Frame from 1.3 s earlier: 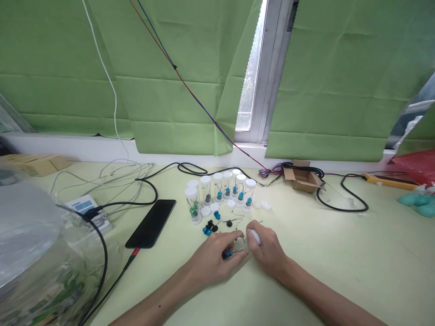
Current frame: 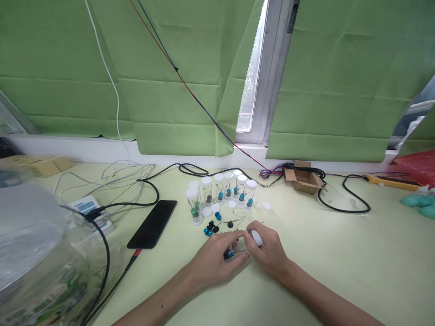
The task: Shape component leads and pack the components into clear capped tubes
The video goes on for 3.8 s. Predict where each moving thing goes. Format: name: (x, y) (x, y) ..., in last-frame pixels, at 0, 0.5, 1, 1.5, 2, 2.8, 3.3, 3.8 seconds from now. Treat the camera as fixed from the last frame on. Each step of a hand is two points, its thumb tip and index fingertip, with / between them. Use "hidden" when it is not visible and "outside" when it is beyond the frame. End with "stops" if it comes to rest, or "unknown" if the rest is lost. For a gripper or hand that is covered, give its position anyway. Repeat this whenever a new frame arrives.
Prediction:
clear tube with white cap and blue components: (243, 246) (246, 238) (248, 240) stops
left hand: (246, 252)/(251, 243) (244, 247)/(244, 228) (244, 250)/(245, 234) (244, 250)/(246, 235) stops
right hand: (247, 234)/(248, 240) (254, 220)/(256, 232) (251, 224)/(252, 226) (252, 224)/(257, 234) (253, 224)/(257, 235) (254, 224)/(256, 236) (252, 223)/(249, 220) (252, 224)/(256, 236)

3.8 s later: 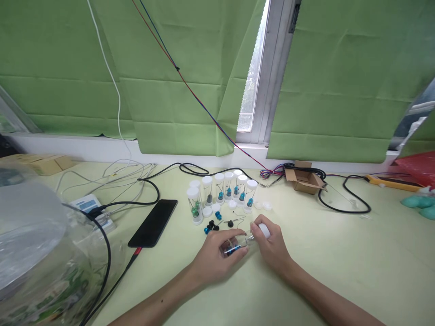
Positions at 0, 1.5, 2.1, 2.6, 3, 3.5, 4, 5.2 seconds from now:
clear tube with white cap and blue components: (246, 241) (246, 243) (246, 241) (242, 230) (239, 227) (236, 231) (239, 231) (260, 206)
left hand: (246, 248)/(247, 237) (247, 249)/(248, 240) (247, 247)/(248, 238) (243, 236)/(242, 227) (239, 228)/(242, 226) (235, 220)/(244, 228) (233, 221)/(246, 231) (244, 250)/(249, 248)
right hand: (252, 223)/(257, 235) (253, 224)/(258, 237) (252, 222)/(256, 234) (250, 225)/(252, 210) (247, 226)/(250, 207) (248, 223)/(249, 208) (250, 221)/(250, 211) (256, 196)/(261, 189)

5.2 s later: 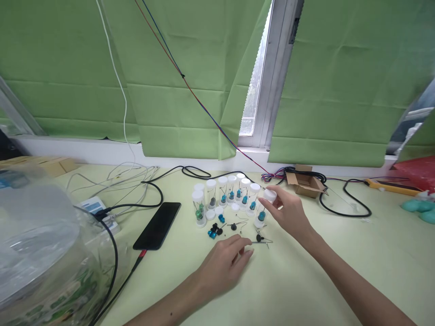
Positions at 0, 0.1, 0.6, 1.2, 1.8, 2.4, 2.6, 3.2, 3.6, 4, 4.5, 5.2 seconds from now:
left hand: (249, 251)/(254, 250) (249, 251)/(254, 250) (249, 251)/(254, 251) (249, 251)/(253, 254) (252, 257)/(254, 258) (251, 257)/(254, 260) (255, 264)/(254, 271) (257, 265)/(253, 276) (254, 267)/(248, 278) (241, 240)/(243, 247) (221, 234)/(219, 223) (223, 234)/(223, 228)
right hand: (261, 198)/(265, 192) (260, 199)/(265, 192) (260, 202)/(265, 191) (258, 206)/(265, 189) (262, 204)/(273, 186) (256, 224)/(266, 235) (258, 227)/(269, 236) (259, 228)/(266, 240) (253, 234)/(264, 242) (251, 236)/(261, 242) (249, 227)/(257, 235) (248, 231)/(249, 232)

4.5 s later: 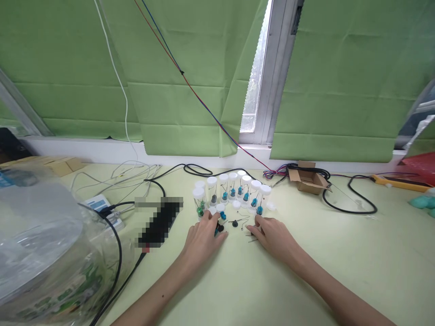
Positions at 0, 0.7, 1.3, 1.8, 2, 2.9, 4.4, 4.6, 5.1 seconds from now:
black disc component with wire leads: (220, 228) (220, 228) (221, 228) hidden hidden (235, 237) (233, 235) stops
left hand: (222, 230)/(220, 220) (223, 231)/(224, 225) (226, 225)/(225, 222) (235, 235)/(244, 237) (236, 235)/(246, 235) (249, 256)/(251, 266) (235, 236)/(239, 237) stops
right hand: (250, 224)/(258, 232) (249, 228)/(249, 229) (255, 219)/(252, 221) (256, 219)/(252, 221) (251, 225)/(247, 226) (247, 228)/(246, 237) (251, 225)/(247, 227) (248, 228)/(246, 228) (250, 229)/(248, 231)

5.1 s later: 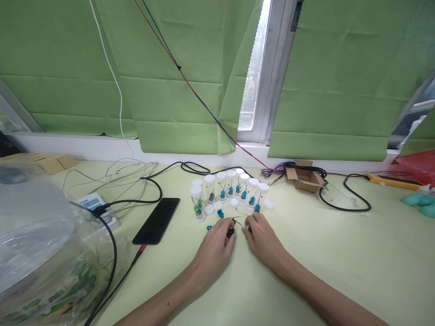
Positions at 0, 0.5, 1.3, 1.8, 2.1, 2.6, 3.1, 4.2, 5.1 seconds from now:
black disc component with wire leads: (230, 232) (231, 232) (231, 232) (230, 229) (228, 223) (226, 222) (222, 216) hidden hidden
left hand: (232, 233)/(236, 234) (233, 232)/(237, 233) (233, 232)/(237, 233) (233, 229)/(236, 230) (230, 223)/(233, 222) (229, 223)/(231, 222) (223, 219)/(229, 216) (222, 221)/(232, 219) (222, 221)/(232, 219)
right hand: (247, 228)/(246, 229) (248, 226)/(246, 231) (251, 224)/(245, 230) (255, 226)/(245, 229) (249, 220)/(243, 227) (248, 215)/(245, 219) (245, 223)/(241, 230) (242, 226)/(237, 233) (241, 227)/(236, 234)

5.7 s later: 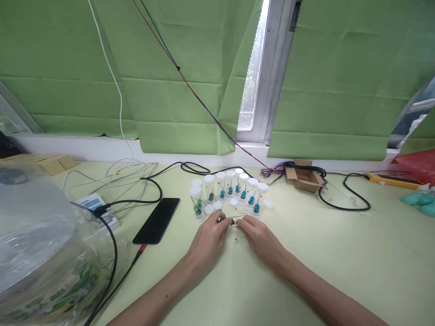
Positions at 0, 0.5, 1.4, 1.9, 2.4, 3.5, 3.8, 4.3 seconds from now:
black disc component with wire leads: (220, 219) (222, 232) (235, 237) (233, 235) (228, 225) (224, 221) stops
left hand: (225, 225)/(234, 228) (233, 227)/(239, 229) (243, 224)/(243, 233) (240, 222)/(240, 232) (231, 213)/(230, 223) (228, 210)/(226, 220) stops
right hand: (240, 226)/(236, 232) (245, 221)/(239, 218) (248, 222)/(238, 213) (251, 218)/(243, 209) (250, 219)/(247, 222) (251, 224)/(252, 228) (251, 224)/(252, 226) (242, 226)/(239, 226)

